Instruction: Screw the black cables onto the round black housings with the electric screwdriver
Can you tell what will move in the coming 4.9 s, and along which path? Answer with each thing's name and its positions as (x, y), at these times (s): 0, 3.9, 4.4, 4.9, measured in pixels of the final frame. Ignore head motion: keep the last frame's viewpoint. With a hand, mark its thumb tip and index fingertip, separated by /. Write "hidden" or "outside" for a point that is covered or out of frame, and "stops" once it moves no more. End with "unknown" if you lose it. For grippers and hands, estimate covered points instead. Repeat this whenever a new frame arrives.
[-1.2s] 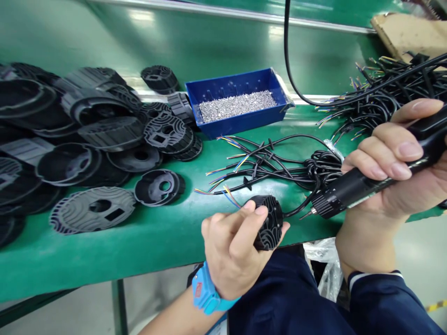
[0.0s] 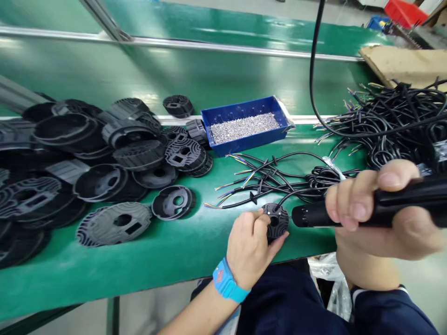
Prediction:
black electric screwdriver: hidden hidden (296, 190) (285, 196)
left hand: (280, 228)/(269, 222) (265, 209)/(264, 206) (258, 210)/(269, 209) (259, 209)/(270, 206)

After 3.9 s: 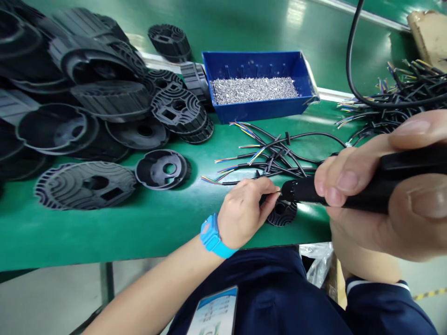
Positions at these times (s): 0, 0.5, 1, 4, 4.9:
black electric screwdriver: hidden (377, 181) hidden hidden outside
round black housing: (279, 209) (279, 209) (279, 209) (284, 205) (278, 197)
black cable with colored wires: hidden hidden hidden (307, 184) (297, 173)
left hand: (273, 193)/(275, 189) (265, 193)/(280, 193) (266, 191)/(280, 190) (300, 211)/(300, 209) (295, 220)/(296, 184)

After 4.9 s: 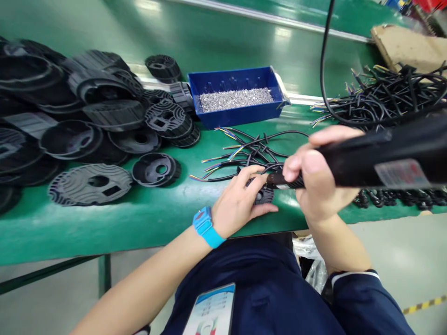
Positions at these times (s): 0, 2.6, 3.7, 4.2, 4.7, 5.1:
black electric screwdriver: (349, 163) (412, 141) hidden hidden (358, 205) (418, 270)
round black housing: (258, 189) (264, 213) hidden hidden (250, 201) (250, 201)
black cable with colored wires: (274, 167) (286, 176) hidden hidden hidden (278, 175)
left hand: (276, 209)/(273, 176) (265, 237)/(254, 192) unknown
right hand: (301, 155)/(310, 144) outside unknown

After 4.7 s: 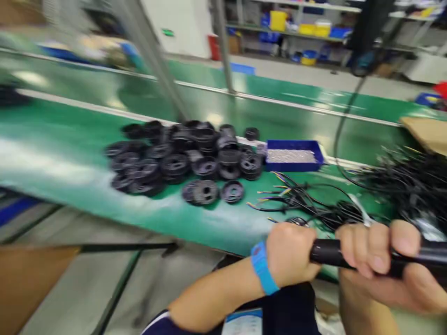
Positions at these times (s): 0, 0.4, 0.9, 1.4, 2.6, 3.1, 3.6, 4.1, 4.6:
black electric screwdriver: (391, 259) (445, 321) (414, 310) outside outside outside outside outside (379, 236)
round black housing: (296, 224) (296, 224) (296, 224) (296, 224) (307, 260) (291, 254) (320, 160) (340, 179) (340, 179)
black cable with colored wires: hidden (320, 219) (320, 219) (320, 219) (339, 231) (325, 230) (356, 183) (346, 195) (346, 195)
left hand: (322, 262)/(314, 253) (314, 276)/(314, 278) (304, 273)/(306, 270) (308, 297)/(300, 250) (311, 256)/(310, 236) (295, 242)/(304, 236) (327, 171)/(345, 159) (339, 171)/(352, 166) (313, 193)/(316, 187)
right hand: (432, 285)/(405, 265) outside outside unknown

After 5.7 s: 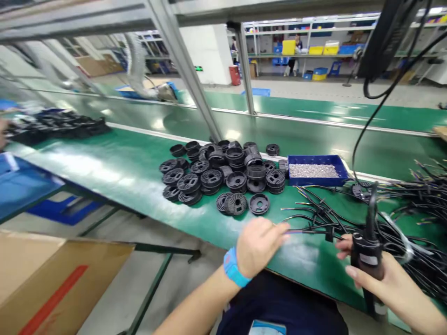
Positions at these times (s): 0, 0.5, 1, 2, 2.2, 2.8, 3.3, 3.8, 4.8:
black electric screwdriver: (369, 270) (373, 268) (377, 267) (379, 274) (376, 273) (372, 280) (349, 276) (351, 269) (390, 275)
round black housing: (237, 204) (239, 203) (267, 241) (284, 267) (283, 272) (304, 258) (317, 261) (315, 257) (335, 258)
black cable with colored wires: (328, 234) (331, 235) (333, 236) (333, 241) (332, 241) (332, 255) (332, 258) (340, 263) (357, 273)
left hand: (286, 235)/(284, 223) (252, 218)/(242, 190) (269, 258)/(267, 220) (276, 239)/(291, 253) (275, 235)/(292, 260) (309, 247)/(307, 255) (317, 249)/(323, 255) (317, 273)/(314, 239) (331, 280)/(339, 273)

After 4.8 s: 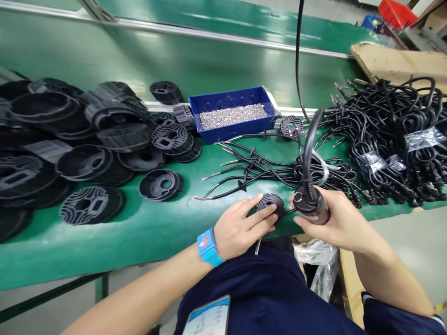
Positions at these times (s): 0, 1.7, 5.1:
black electric screwdriver: (312, 205) (348, 153) hidden
black cable with colored wires: (288, 212) (293, 201) hidden
left hand: (269, 226)/(275, 218) (278, 209)/(272, 198) (263, 186)/(271, 184)
right hand: (298, 217)/(294, 207) (366, 122)/(390, 118) unknown

